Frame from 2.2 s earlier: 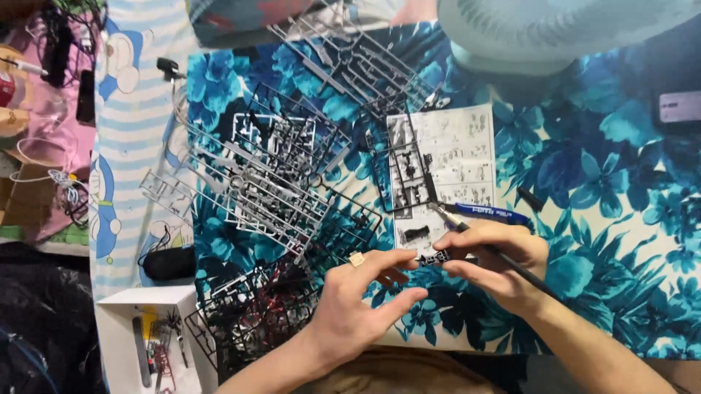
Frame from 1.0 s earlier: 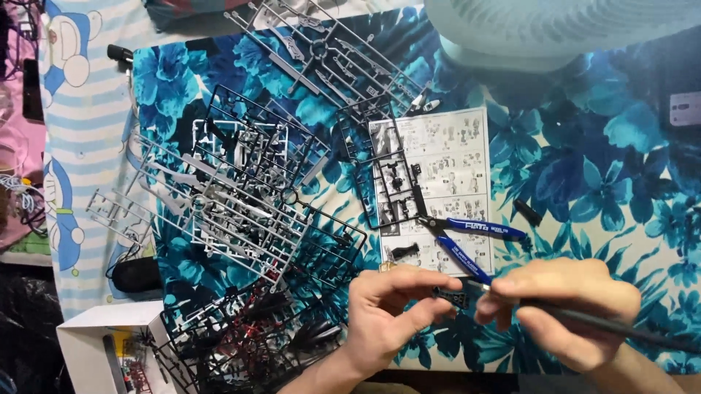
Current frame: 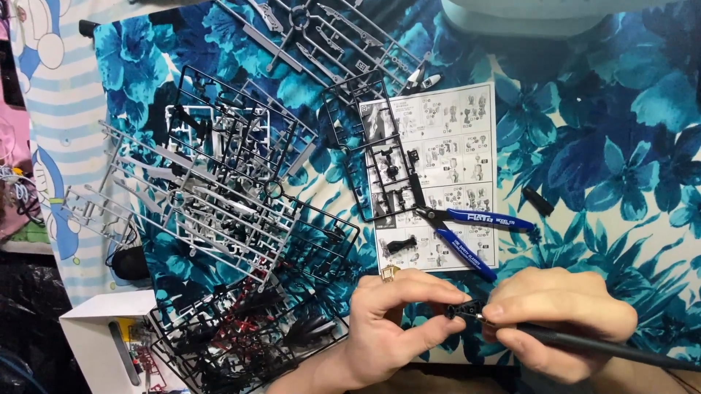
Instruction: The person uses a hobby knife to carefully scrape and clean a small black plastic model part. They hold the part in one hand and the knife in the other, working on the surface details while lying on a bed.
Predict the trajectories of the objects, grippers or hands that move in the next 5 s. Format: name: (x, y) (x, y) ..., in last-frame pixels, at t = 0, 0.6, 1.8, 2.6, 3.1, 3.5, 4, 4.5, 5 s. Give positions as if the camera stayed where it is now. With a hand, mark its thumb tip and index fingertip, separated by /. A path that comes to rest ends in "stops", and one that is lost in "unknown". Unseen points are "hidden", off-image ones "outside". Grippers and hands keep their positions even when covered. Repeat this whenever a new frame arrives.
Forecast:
black hobby knife: (580, 343) (580, 310) (595, 308) (482, 295) (276, 310) (269, 297) (250, 255) (544, 375) (613, 325)
small black plastic model part: (463, 310) (462, 300) (459, 332) (379, 331) hidden hidden hidden (363, 339) (450, 317)
pile of plastic model sprues: (222, 235) (222, 235) (222, 235) (222, 235) (220, 201) (214, 213) (193, 192) (208, 171) (208, 171)
left hand: (457, 328)/(457, 302) (448, 314)/(455, 290) (444, 346)/(444, 321) (362, 356)/(363, 331) (293, 382)/(286, 371) (278, 377)/(275, 367) (283, 380)/(277, 368) (355, 358)/(347, 333) (439, 335)/(437, 309)
right hand: (501, 333)/(493, 312) (510, 301)/(494, 284) (541, 291)/(517, 270) (448, 260)/(441, 251) (276, 299)/(221, 286) (262, 287)/(218, 265) (255, 281)/(209, 247) (466, 342)/(398, 269) (538, 318)/(512, 296)

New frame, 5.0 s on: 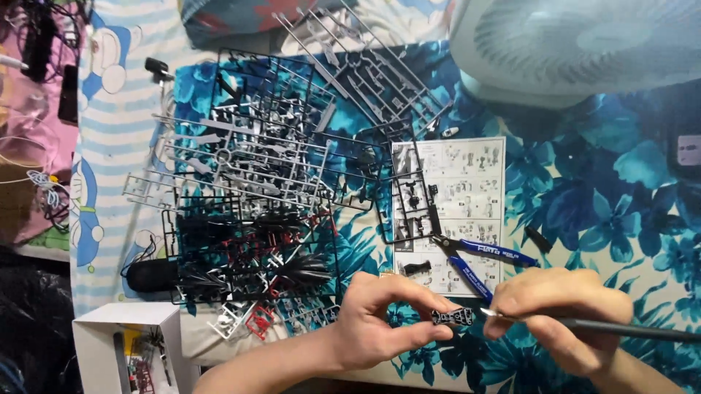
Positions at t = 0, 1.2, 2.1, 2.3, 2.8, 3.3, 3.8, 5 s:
black hobby knife: (586, 325) (542, 304) (527, 312) (527, 312) (526, 309) (528, 307) (531, 311) (535, 315)
small black plastic model part: (452, 317) (447, 302) (441, 305) (442, 307) (444, 315) (445, 313) (445, 312) (449, 301)
left hand: (443, 334)/(442, 309) (441, 313)/(440, 291) (446, 315)/(436, 296) (448, 321)/(438, 299) (451, 345)/(443, 300) (448, 329)/(441, 302) (445, 324)/(441, 298) (445, 322)/(434, 289)
right hand: (526, 321)/(504, 302) (493, 311)/(479, 297) (463, 314)/(461, 288) (462, 315)/(459, 288) (462, 320)/(464, 289) (466, 319)/(468, 285) (466, 323)/(467, 288) (465, 316)/(466, 293)

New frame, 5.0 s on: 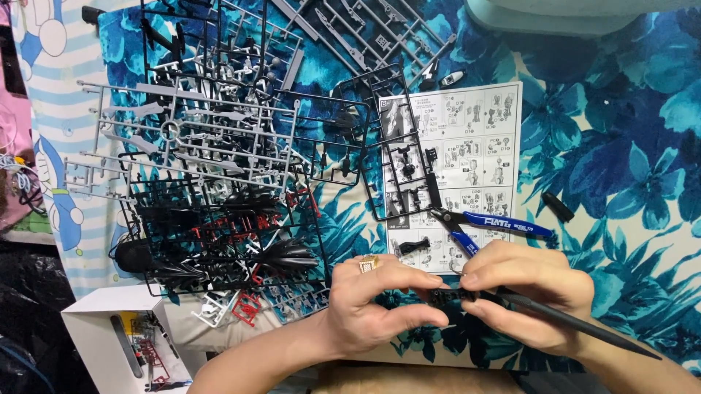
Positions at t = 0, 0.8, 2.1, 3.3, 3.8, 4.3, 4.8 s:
black hobby knife: (556, 315) (561, 318) outside outside outside outside outside
small black plastic model part: (451, 297) (452, 300) (438, 345) outside stops
left hand: (445, 323)/(434, 286) (443, 312)/(436, 287) (443, 367)/(428, 339) outside/(445, 392) outside outside outside
right hand: (470, 308)/(473, 286) (470, 312)/(474, 289) (480, 380)/(488, 365) outside outside outside outside

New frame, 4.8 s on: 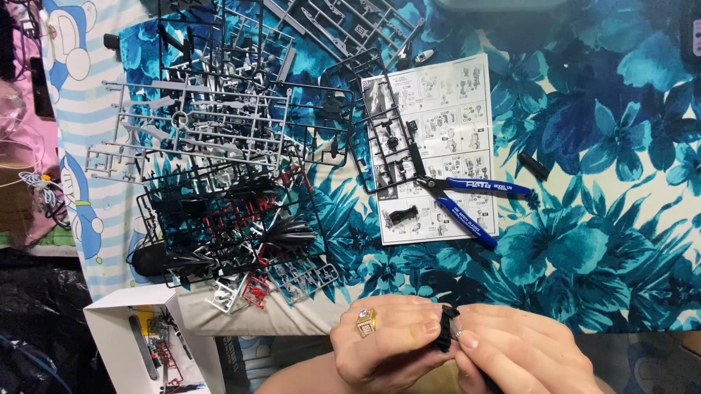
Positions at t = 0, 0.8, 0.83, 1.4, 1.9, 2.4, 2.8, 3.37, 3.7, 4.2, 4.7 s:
left hand: (455, 347)/(434, 332) (451, 348)/(436, 329) (451, 349)/(435, 328) (462, 346)/(437, 329) (458, 345)/(437, 329) (456, 345)/(439, 330) (455, 346)/(440, 330) (453, 348)/(439, 333) (455, 346)/(438, 332) (452, 340)/(438, 326) (451, 334)/(438, 323)
right hand: (454, 354)/(468, 341) (453, 352)/(466, 337) (453, 353)/(466, 337) (463, 354)/(473, 333) (457, 354)/(466, 334) (459, 358)/(466, 336) (461, 359)/(469, 341) (452, 358)/(466, 341) (453, 363)/(467, 342) (451, 349)/(462, 338) (448, 349)/(454, 336)

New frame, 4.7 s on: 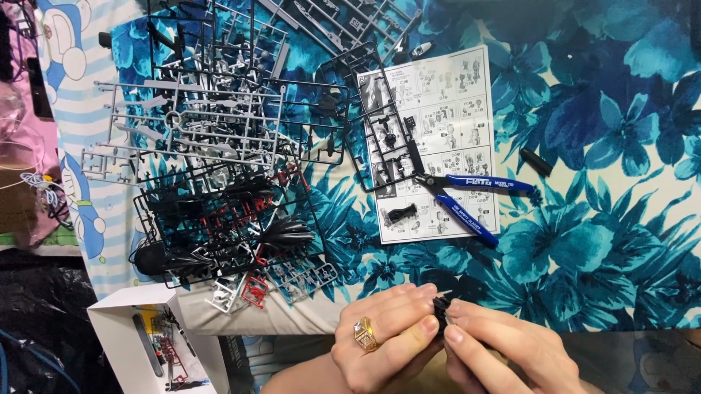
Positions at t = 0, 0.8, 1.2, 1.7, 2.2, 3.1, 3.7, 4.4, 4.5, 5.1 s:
black hobby knife: (471, 370) (524, 357) (547, 364) (513, 364) (509, 365) (504, 363) (509, 363) (542, 354) stops
small black plastic model part: (441, 315) (440, 328) (436, 326) (439, 336) (446, 342) (450, 344) (447, 345) (447, 345) (448, 345) (449, 338)
left hand: (449, 334)/(435, 323) (453, 348)/(427, 326) (442, 350)/(422, 321) (459, 370)/(430, 331) (472, 384)/(441, 337) (475, 387)/(442, 337) (472, 390)/(439, 334) (472, 388)/(441, 335) (473, 388)/(442, 336) (474, 378)/(441, 325)
right hand: (447, 348)/(452, 336) (491, 359)/(479, 313) (499, 353)/(495, 326) (474, 351)/(481, 330) (475, 354)/(480, 331) (470, 349)/(474, 331) (471, 350)/(473, 330) (495, 338)/(484, 314) stops

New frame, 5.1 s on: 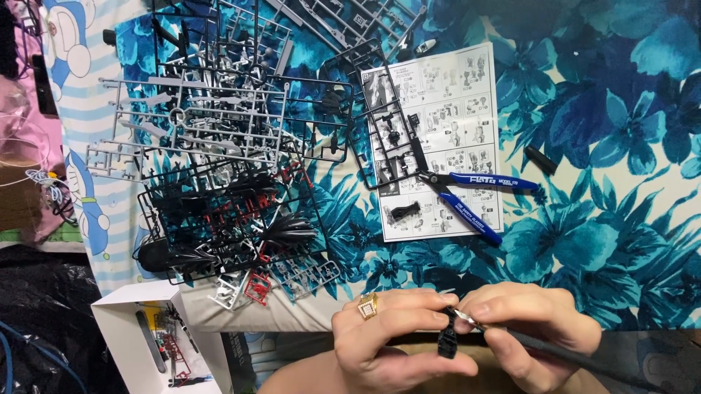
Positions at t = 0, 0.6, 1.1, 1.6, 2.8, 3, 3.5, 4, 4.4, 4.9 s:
black hobby knife: (544, 348) (527, 362) (515, 361) (510, 363) (512, 362) (512, 362) (507, 365) stops
small black plastic model part: (448, 334) (431, 323) (432, 327) (431, 329) (431, 329) (433, 331) (436, 333) stops
left hand: (473, 374)/(440, 321) (445, 335)/(428, 311) (454, 354)/(426, 316) (454, 356)/(425, 319) (455, 348)/(429, 319) (458, 350)/(430, 322) (460, 354)/(431, 323) stops
right hand: (490, 333)/(479, 311) (481, 347)/(484, 320) (475, 354)/(480, 327) (470, 352)/(477, 328) (468, 349)/(470, 326) (472, 352)/(475, 329) (476, 356)/(479, 334) stops

